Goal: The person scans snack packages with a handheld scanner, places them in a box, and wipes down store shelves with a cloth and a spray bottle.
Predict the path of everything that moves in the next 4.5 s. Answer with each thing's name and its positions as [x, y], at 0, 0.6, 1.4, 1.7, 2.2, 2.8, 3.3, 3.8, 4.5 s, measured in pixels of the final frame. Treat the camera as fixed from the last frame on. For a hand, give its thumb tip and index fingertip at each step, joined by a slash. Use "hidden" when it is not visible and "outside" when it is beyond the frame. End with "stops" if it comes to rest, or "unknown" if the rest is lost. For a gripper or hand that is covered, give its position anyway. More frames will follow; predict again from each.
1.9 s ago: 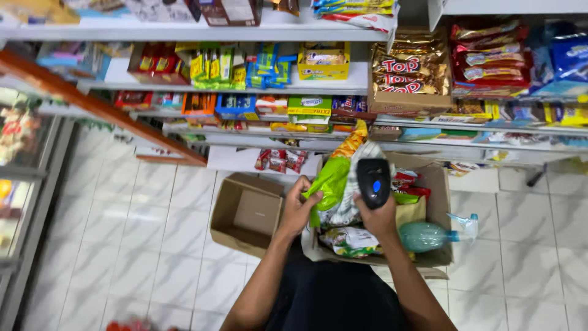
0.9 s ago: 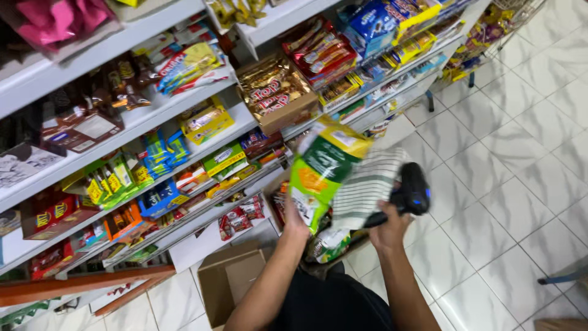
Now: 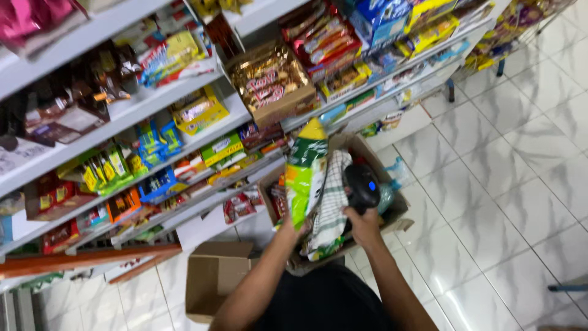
black handheld barcode scanner: [362, 186] [346, 179] [300, 185] [282, 166] [222, 162] [166, 216] [162, 250] [255, 181] [187, 87]
green Tic Tic snack bag: [305, 173] [297, 182] [210, 206] [170, 216] [126, 245] [73, 243] [79, 242] [139, 210] outside
white and green checked cloth: [331, 204] [327, 197] [285, 211] [259, 220] stops
left hand: [300, 182]/[309, 176] [294, 212]/[295, 196] [225, 195]/[214, 156] [199, 190]/[197, 171] [162, 213]/[166, 199] [110, 198]/[121, 214] [122, 203]/[133, 213] [193, 263]/[195, 254] [34, 165]/[30, 121]
right hand: [344, 208]/[350, 189] [334, 202]/[340, 201] [271, 209]/[285, 183] [247, 185]/[263, 165] [203, 192]/[211, 174] [172, 234]/[163, 206] [162, 275]/[166, 251] [233, 197]/[248, 188] [154, 149]/[173, 73]

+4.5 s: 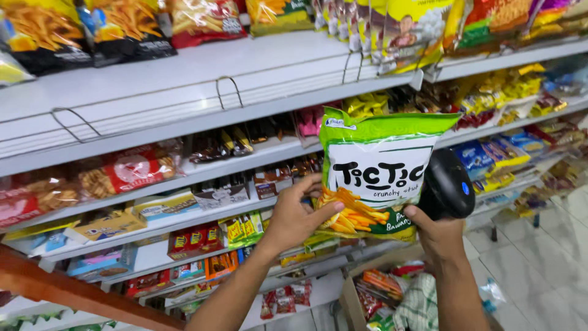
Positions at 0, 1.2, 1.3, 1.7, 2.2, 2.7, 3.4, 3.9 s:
black handheld barcode scanner: [448, 184] [310, 61] [307, 61] [306, 64] [305, 64] [344, 69] [461, 324] outside
green Tic Tic snack bag: [379, 175] outside outside outside outside outside hidden hidden
white and green checked cloth: [418, 303] [418, 303] [418, 303] [418, 303] [418, 303] [418, 303] [418, 303] [430, 305]
left hand: [339, 206]/[332, 182] [253, 16]/[259, 17] [253, 9]/[259, 8] [260, 58]/[268, 29] [277, 57]/[277, 32] [308, 69]/[305, 45] [391, 305]/[383, 301] [401, 327]/[411, 306]
right hand: [406, 213]/[423, 175] [310, 85]/[317, 47] [311, 86]/[316, 45] [308, 83]/[313, 43] [307, 83]/[312, 42] [320, 90]/[331, 78] [437, 317]/[442, 310] outside

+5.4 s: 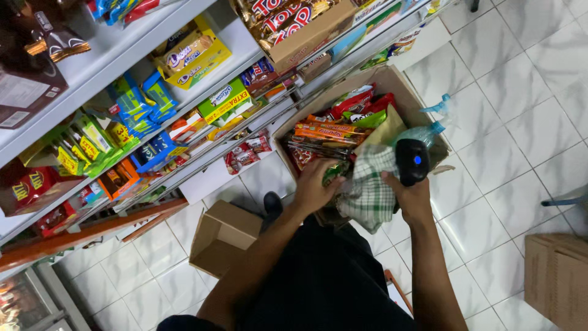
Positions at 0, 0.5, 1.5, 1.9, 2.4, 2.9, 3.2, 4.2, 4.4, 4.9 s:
black handheld barcode scanner: [412, 161] [407, 175] [302, 154] [314, 154] [285, 164] [326, 164] [313, 163] [358, 151] [365, 149] [365, 142]
white and green checked cloth: [370, 187] [360, 187] [282, 177] [293, 179] [286, 189] [309, 194] [323, 185] [337, 186] [345, 174] [354, 122]
green and white Japota chip bag: [335, 173] [325, 158] [250, 136] [261, 149] [267, 141] [270, 152] [262, 146] [286, 146] [291, 146] [307, 163]
left hand: [341, 183]/[334, 165] [317, 167]/[310, 145] [226, 175]/[209, 137] [213, 170]/[233, 156] [247, 176]/[258, 155] [237, 170]/[225, 146] [250, 173]/[225, 136] [274, 172]/[261, 129] [280, 173]/[267, 128] [272, 177]/[229, 118]
right hand: [382, 174]/[390, 164] [374, 181]/[383, 175] [271, 168]/[286, 161] [280, 171]/[297, 145] [262, 185]/[274, 164] [298, 184]/[311, 165] [299, 183]/[309, 168] [336, 163]/[355, 150] [346, 159]/[362, 145] [323, 158]/[341, 141]

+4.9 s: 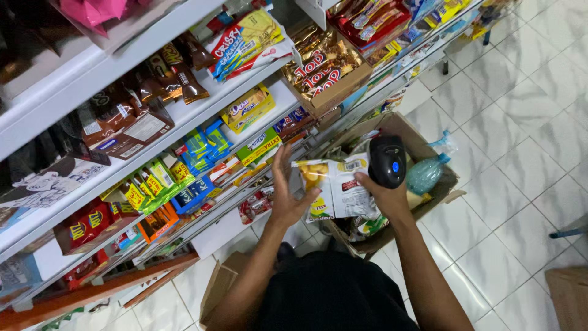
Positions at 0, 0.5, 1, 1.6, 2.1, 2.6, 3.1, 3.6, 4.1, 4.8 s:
black handheld barcode scanner: [388, 161] [370, 161] [343, 161] [314, 204] [368, 167] [368, 155] outside hidden hidden outside
green and white Japota chip bag: [338, 188] [319, 196] [295, 207] [259, 192] [296, 189] [224, 187] outside hidden hidden hidden
left hand: [325, 191]/[290, 149] [312, 174]/[312, 169] [286, 174]/[285, 177] [258, 164]/[259, 165] [302, 230]/[308, 224] [223, 211]/[218, 160] outside unknown
right hand: [357, 177]/[367, 164] [339, 186]/[349, 166] [314, 179]/[331, 168] [303, 228]/[314, 215] [341, 186]/[346, 167] [315, 184]/[343, 121] [4, 307]/outside unknown

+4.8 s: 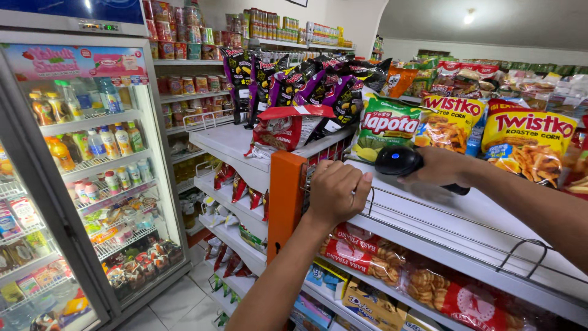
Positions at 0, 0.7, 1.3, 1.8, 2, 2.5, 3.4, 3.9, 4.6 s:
black handheld barcode scanner: [400, 161] [391, 166] [412, 173] [497, 241] outside outside hidden hidden outside
green and white Japota chip bag: [388, 127] [382, 132] [383, 138] [383, 138] [383, 138] hidden hidden hidden hidden
left hand: [368, 174]/[353, 187] [367, 174]/[355, 186] [373, 175]/[362, 185] [458, 257]/[457, 240] outside outside outside outside outside
right hand: [402, 184]/[402, 169] [393, 188]/[401, 183] [416, 199]/[416, 180] [540, 285]/[527, 236] outside outside unknown

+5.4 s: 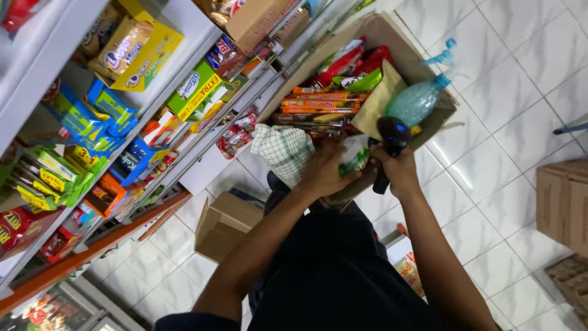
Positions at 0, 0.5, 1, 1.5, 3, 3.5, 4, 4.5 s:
black handheld barcode scanner: [393, 136] [396, 150] [396, 163] [379, 174] [161, 251] [113, 289] [117, 315] [142, 252]
green and white Japota chip bag: [353, 155] [348, 161] [337, 170] [328, 174] [158, 282] [144, 284] [138, 264] [126, 283]
left hand: [356, 176]/[345, 148] [343, 175]/[336, 150] [315, 170]/[319, 163] [297, 206]/[314, 189] [90, 301]/[99, 297] [98, 293]/[109, 288] [102, 281]/[112, 279] outside
right hand: [374, 150]/[378, 148] [374, 162]/[377, 159] [367, 178]/[378, 165] [361, 178]/[362, 171] [152, 280]/[160, 257] [119, 300]/[108, 287] outside/[122, 315] [134, 268]/[147, 249]

